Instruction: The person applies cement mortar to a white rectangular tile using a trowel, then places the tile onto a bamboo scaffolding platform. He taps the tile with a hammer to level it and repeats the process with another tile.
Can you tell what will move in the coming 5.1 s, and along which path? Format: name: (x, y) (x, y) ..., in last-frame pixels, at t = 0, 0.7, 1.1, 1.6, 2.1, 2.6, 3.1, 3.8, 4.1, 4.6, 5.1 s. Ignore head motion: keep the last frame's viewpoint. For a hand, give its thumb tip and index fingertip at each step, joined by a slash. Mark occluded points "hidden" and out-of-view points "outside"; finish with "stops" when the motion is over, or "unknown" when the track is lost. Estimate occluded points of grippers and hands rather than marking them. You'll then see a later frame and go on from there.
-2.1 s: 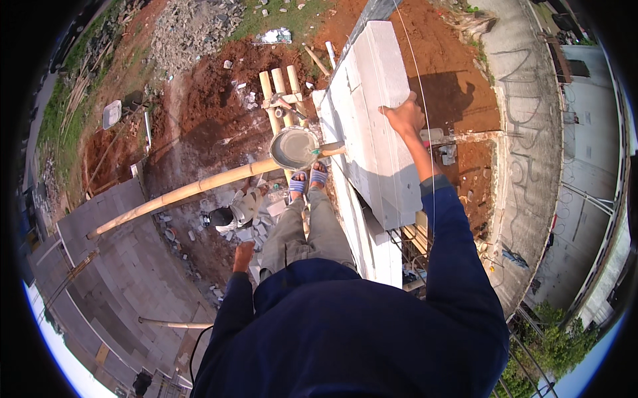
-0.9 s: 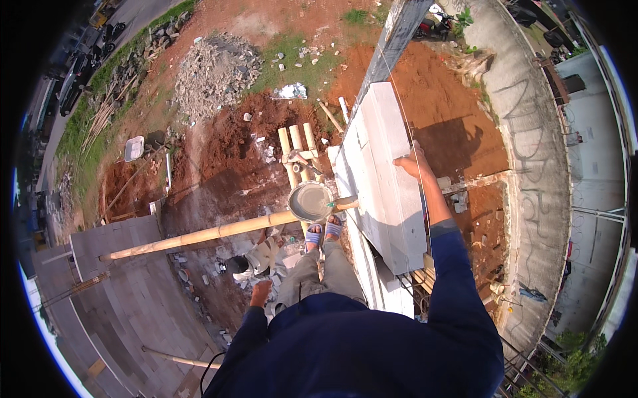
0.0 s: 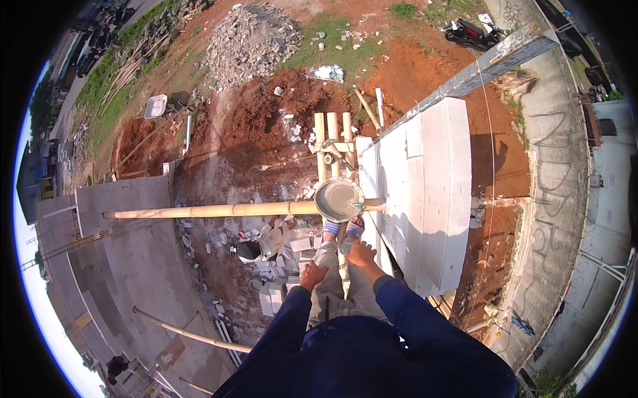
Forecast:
claw hammer with orange and black handle: (339, 156) (337, 155) (337, 164) (398, 226) (461, 204) (450, 151) (450, 141) (444, 149) (445, 150) (436, 249) (429, 291)
left hand: (324, 266)/(310, 261) (326, 267)/(307, 257) (325, 274)/(306, 269) (379, 235)/(379, 225) (444, 209)/(416, 188) (449, 216)/(424, 196) unknown
right hand: (345, 249)/(356, 241) (345, 167)/(346, 159) (342, 185)/(347, 180) (395, 255)/(393, 256) (447, 224)/(441, 229) (441, 168)/(442, 170) (439, 164)/(439, 172) (442, 174)/(442, 179) (443, 178)/(445, 185) (420, 270)/(419, 271) (409, 301)/(406, 304)

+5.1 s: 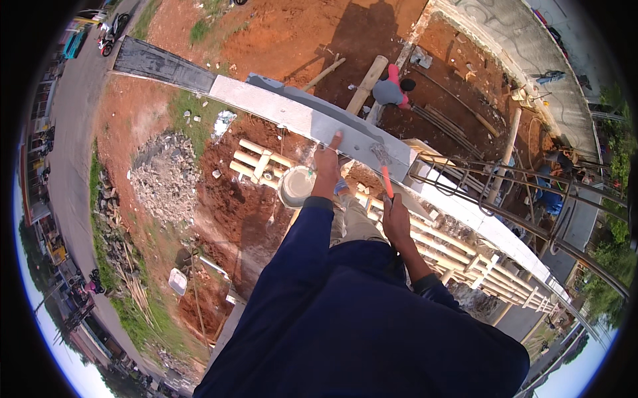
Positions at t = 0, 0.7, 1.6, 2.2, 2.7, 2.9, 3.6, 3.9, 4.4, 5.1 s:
claw hammer with orange and black handle: (386, 175) (386, 176) (263, 98) (262, 101) (258, 97) (261, 93) (248, 132) (274, 197) (326, 210) (262, 163)
left hand: (339, 133)/(336, 133) (338, 133)/(336, 132) (352, 130)/(342, 131) (359, 127)/(345, 127) (355, 125)/(341, 126) (359, 122)/(344, 123) (344, 144)/(342, 144) (312, 238)/(310, 238) (337, 269)/(337, 268) (333, 242)/(329, 246)
right hand: (385, 198)/(391, 200) (387, 202)/(394, 202) (279, 119)/(290, 118) (281, 115)/(292, 114) (281, 111)/(293, 110) (279, 106)/(291, 106) (272, 146)/(285, 142) (300, 207)/(308, 200) (338, 219)/(342, 213) (277, 161)/(277, 157)

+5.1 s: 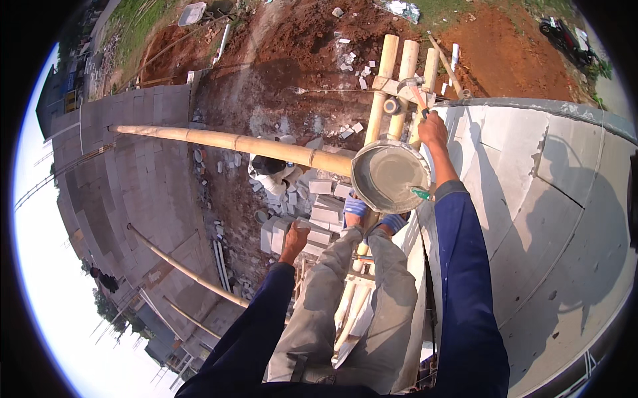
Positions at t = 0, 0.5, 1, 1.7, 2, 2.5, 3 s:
claw hammer with orange and black handle: (419, 98) (410, 96) (419, 97) (408, 107) stops
short white concrete block: hidden hidden hidden (300, 197) (288, 230) (222, 332) hidden
left hand: (311, 230)/(303, 221) (325, 239)/(316, 235) (330, 223)/(307, 217) (318, 204)/(297, 209) (292, 239)/(270, 242) (217, 381)/(179, 346) unknown
right hand: (424, 123)/(430, 120) (416, 119)/(424, 113) (421, 109)/(434, 105) (442, 110)/(455, 104) (437, 150)/(448, 144) (302, 315)/(273, 261) unknown

